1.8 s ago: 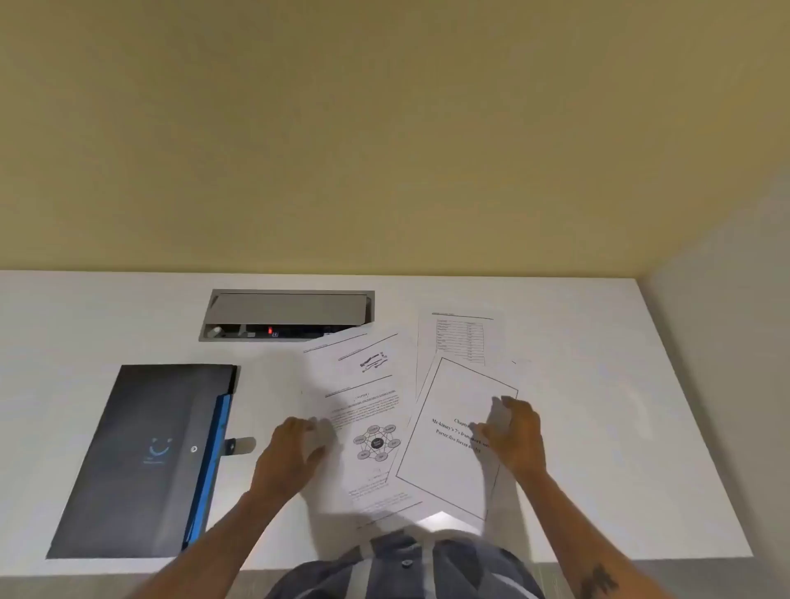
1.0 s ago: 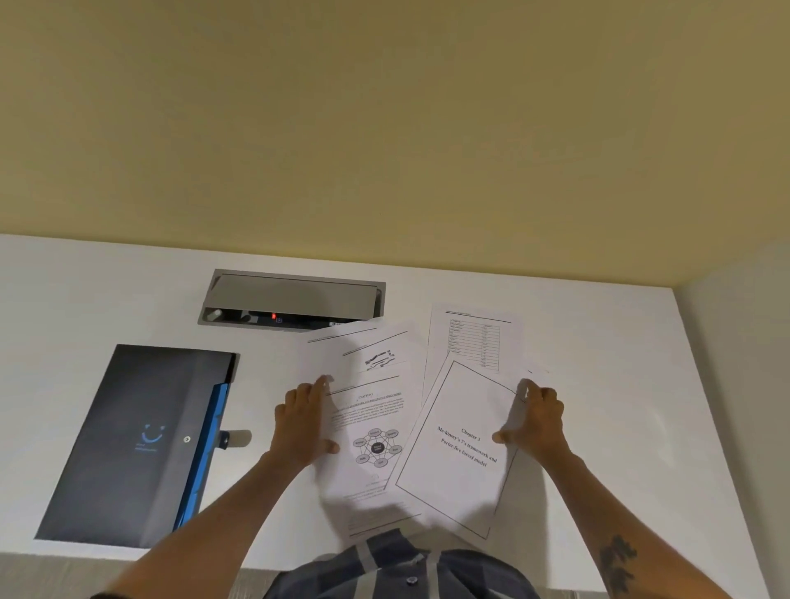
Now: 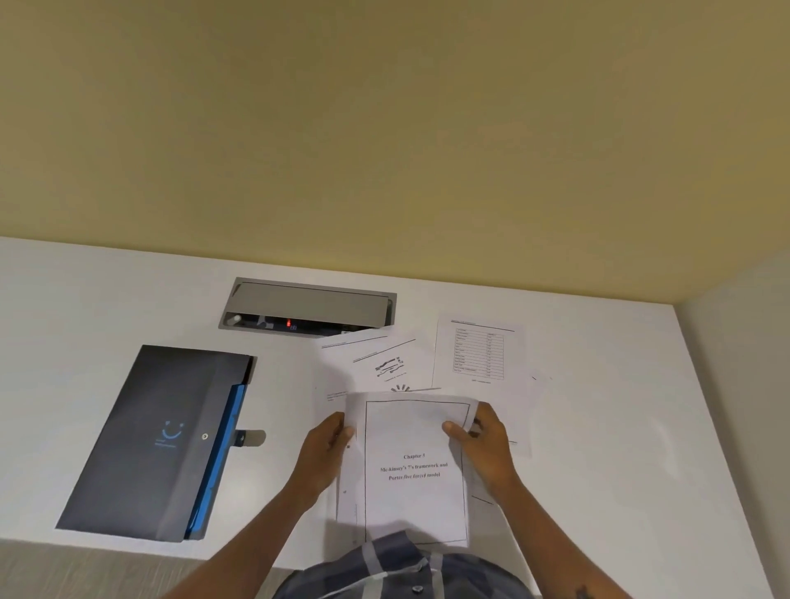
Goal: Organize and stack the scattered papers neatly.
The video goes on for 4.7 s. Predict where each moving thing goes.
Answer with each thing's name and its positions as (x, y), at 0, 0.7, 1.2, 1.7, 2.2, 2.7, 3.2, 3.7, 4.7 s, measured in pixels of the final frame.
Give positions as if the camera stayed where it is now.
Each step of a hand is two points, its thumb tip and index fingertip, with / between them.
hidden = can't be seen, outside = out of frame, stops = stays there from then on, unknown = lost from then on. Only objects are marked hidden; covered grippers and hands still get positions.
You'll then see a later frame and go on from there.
paper stack with bordered chapter title page: (413, 469) (389, 484) (378, 494) (383, 481) (386, 469) (390, 485) (393, 512) (381, 517) (361, 503)
sheet with printed table: (479, 368) (479, 368) (479, 368) (471, 364) (488, 396) (493, 452) (469, 505) hidden hidden
sheet with scribble and ring graphic: (394, 373) (394, 373) (394, 373) (394, 373) (394, 373) (394, 373) (394, 373) (394, 373) (399, 392)
left hand: (349, 430)/(354, 433) (349, 455)/(345, 440) (335, 466)/(336, 450) (345, 451)/(342, 438) (342, 441)/(342, 419) (347, 450)/(345, 428) (343, 474)/(347, 461) (332, 480)/(336, 472) (310, 475)/(310, 462)
right hand: (447, 428)/(457, 409) (442, 420)/(458, 398) (493, 365)/(515, 324) (491, 367)/(505, 324) (507, 407)/(554, 388) (511, 442)/(515, 433) (441, 477)/(434, 467) (410, 492)/(403, 470) (421, 414)/(454, 381)

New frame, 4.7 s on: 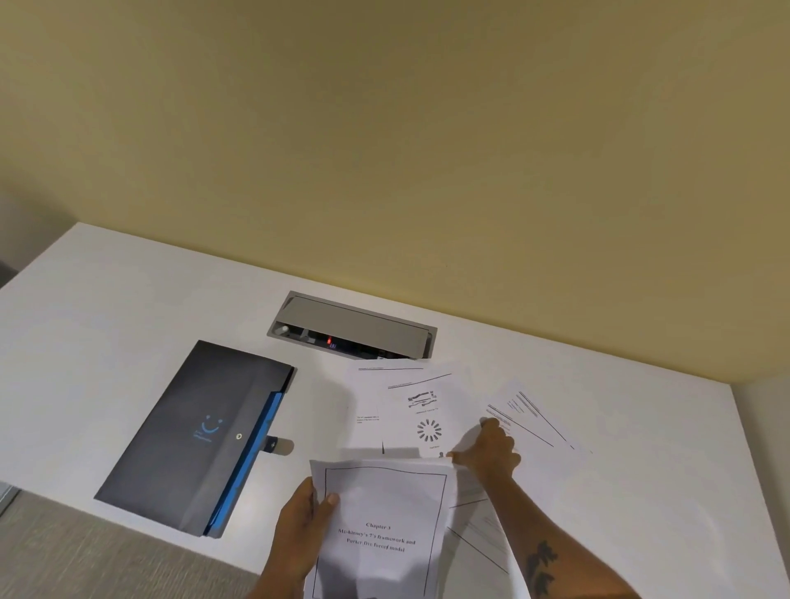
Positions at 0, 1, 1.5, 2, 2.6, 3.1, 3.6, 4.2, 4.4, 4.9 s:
paper stack with bordered chapter title page: (378, 534) (387, 526) (392, 543) (391, 531) (382, 526) (380, 524) (381, 521) (399, 515) (407, 522) (417, 547)
sheet with headings and text lists: (500, 463) (500, 463) (500, 463) (500, 463) (500, 463) (524, 489) (523, 490) (526, 535) (528, 579) hidden
left hand: (333, 493)/(335, 480) (340, 485)/(334, 471) (347, 494)/(350, 503) (339, 497)/(338, 485) (329, 497)/(325, 487) (328, 493)/(324, 484) (327, 490)/(325, 482) (342, 478)/(343, 458) (353, 481)/(356, 463) (366, 498)/(370, 486)
right hand: (449, 452)/(485, 424) (450, 526)/(438, 508) (449, 554)/(436, 546) (519, 481)/(544, 462) (515, 478)/(561, 432) (529, 474)/(564, 434) (539, 477)/(566, 447) (530, 473)/(531, 461) (505, 473)/(501, 457) (472, 498)/(457, 477)

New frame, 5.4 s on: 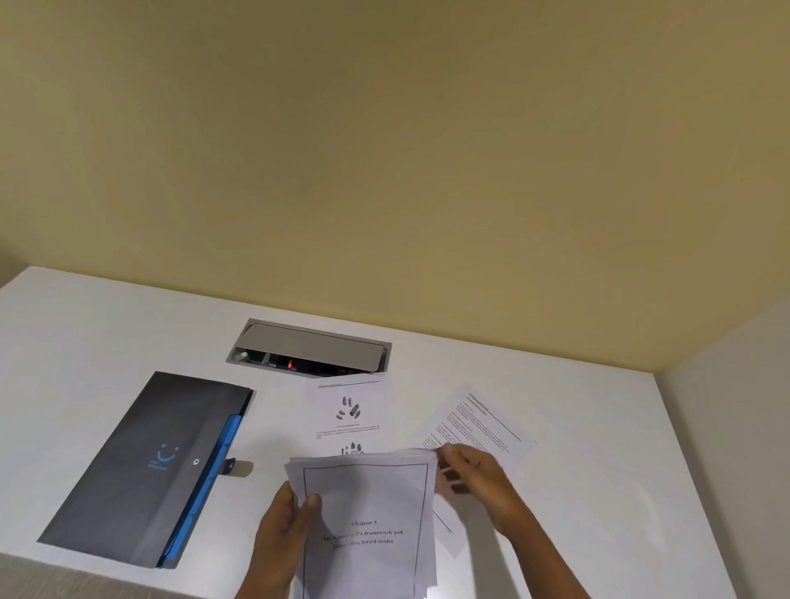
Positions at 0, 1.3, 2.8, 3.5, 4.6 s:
paper stack with bordered chapter title page: (365, 531) (345, 531) (317, 527) (312, 529) (338, 520)
sheet with dense paragraphs: (468, 442) (469, 471) hidden hidden hidden
left hand: (315, 497)/(318, 472) (290, 499)/(286, 480) (254, 509)/(255, 495) (256, 528)/(257, 509) (280, 496)/(282, 482)
right hand: (436, 450)/(432, 459) (504, 483)/(500, 485) (371, 428)/(383, 400) (373, 440)/(382, 383) (394, 504)/(383, 492)

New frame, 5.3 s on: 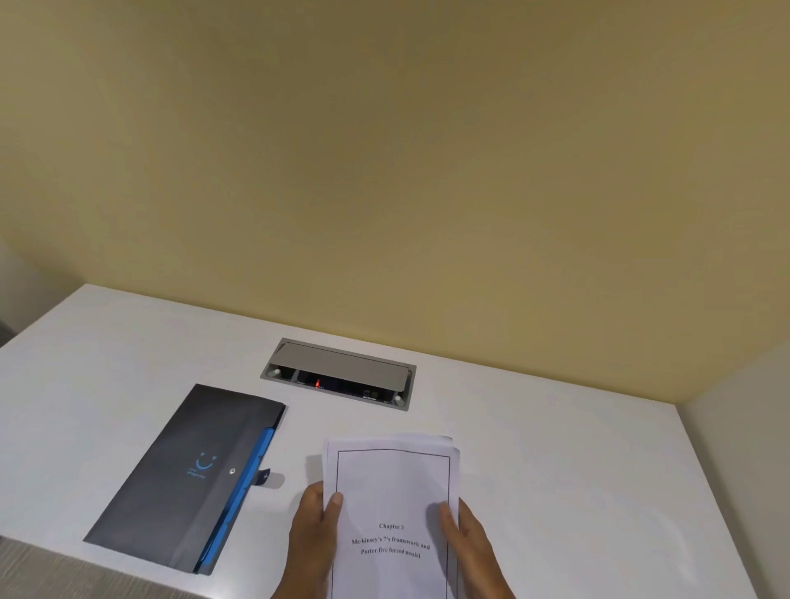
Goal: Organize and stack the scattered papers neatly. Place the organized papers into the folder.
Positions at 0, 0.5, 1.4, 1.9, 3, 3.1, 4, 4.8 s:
black folder with blue smiley: (190, 472) (190, 472) (190, 472) (190, 472) (182, 464) (189, 464) (332, 484) (336, 482)
paper stack with bordered chapter title page: (391, 531) (409, 502) (408, 512) (410, 512) (409, 562) (409, 554) (410, 492) (365, 478)
left hand: (337, 493)/(339, 486) (357, 491)/(364, 471) (360, 511)/(359, 484) (340, 515)/(333, 493) (223, 495)/(202, 461) (228, 493)/(211, 461) (328, 487)/(335, 463) (340, 482)/(343, 463)
right hand: (434, 508)/(431, 495) (438, 513)/(450, 500) (429, 528)/(438, 515) (431, 524)/(435, 520) (430, 584)/(437, 586) (431, 573)/(437, 573) (439, 461)/(448, 477) (383, 455)/(383, 461)

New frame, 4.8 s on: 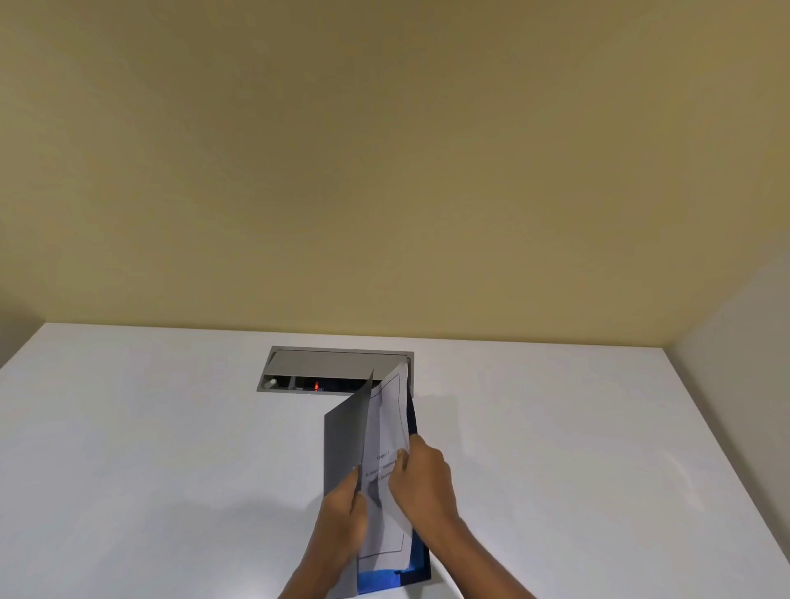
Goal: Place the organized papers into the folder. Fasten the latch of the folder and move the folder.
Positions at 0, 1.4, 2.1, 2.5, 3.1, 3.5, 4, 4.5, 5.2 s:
black folder with blue smiley: (358, 484) (375, 497) (368, 496) (366, 496) (367, 496) (366, 494) (373, 498) (439, 473) (462, 393)
left hand: (363, 484)/(361, 464) (414, 521)/(399, 483) (408, 541)/(387, 492) (405, 545)/(387, 494) (403, 545)/(387, 494) (370, 517)/(340, 470) (321, 525)/(317, 510) (392, 484)/(394, 479) (429, 407)/(423, 408)
right hand: (401, 449)/(401, 455) (448, 518)/(444, 528) (440, 485)/(430, 482) (424, 494)/(416, 496) (422, 489)/(415, 492) (416, 496)/(423, 481) (415, 532)/(427, 519) (481, 512)/(492, 500) (500, 420)/(503, 409)

